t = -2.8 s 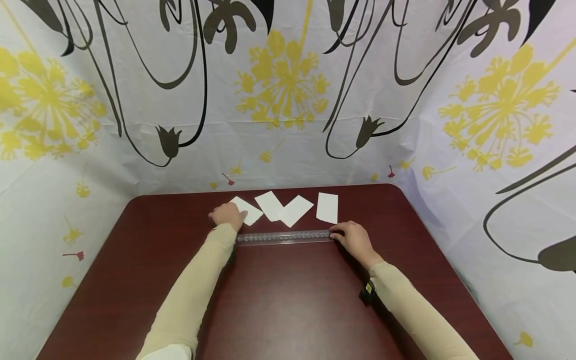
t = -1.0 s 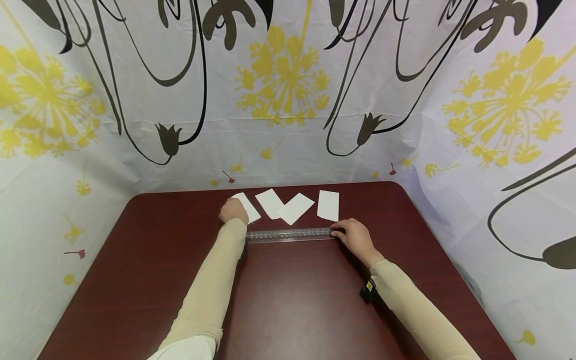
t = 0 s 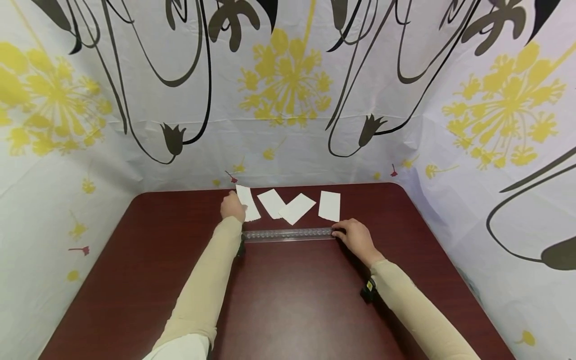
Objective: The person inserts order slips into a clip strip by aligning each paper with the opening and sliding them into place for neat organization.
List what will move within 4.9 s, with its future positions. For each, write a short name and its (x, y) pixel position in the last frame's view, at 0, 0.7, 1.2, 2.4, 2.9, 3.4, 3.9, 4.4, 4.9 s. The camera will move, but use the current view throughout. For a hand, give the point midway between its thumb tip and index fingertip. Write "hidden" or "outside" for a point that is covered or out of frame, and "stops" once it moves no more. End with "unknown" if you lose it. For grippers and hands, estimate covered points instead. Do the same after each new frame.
white paper order slip: (248, 203) (248, 198) (244, 200) (232, 207) (229, 214) (227, 224) (222, 233) (218, 242) (219, 248)
left hand: (245, 201) (243, 195) (240, 199) (226, 207) (224, 213) (221, 221) (216, 229) (212, 238) (211, 243)

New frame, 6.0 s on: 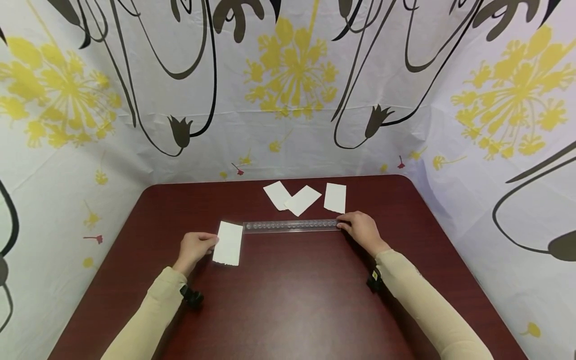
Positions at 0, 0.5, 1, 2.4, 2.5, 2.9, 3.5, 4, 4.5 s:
white paper order slip: (229, 243) (230, 242) (231, 243) (238, 243) (239, 243) (240, 244) (242, 244) stops
left hand: (222, 238) (223, 238) (224, 239) (232, 240) (232, 240) (233, 240) (235, 240) stops

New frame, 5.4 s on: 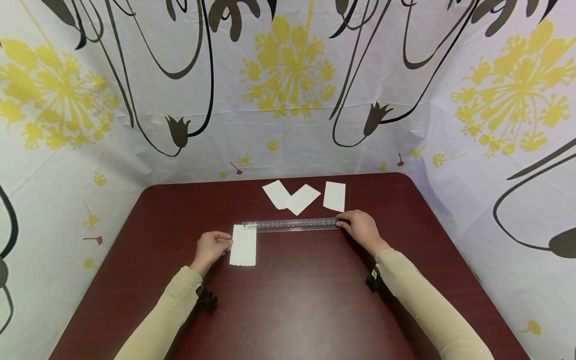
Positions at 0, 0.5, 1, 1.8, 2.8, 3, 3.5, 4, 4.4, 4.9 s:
left hand: (236, 241) (236, 241) (247, 243) (253, 251) (258, 250) (259, 250) stops

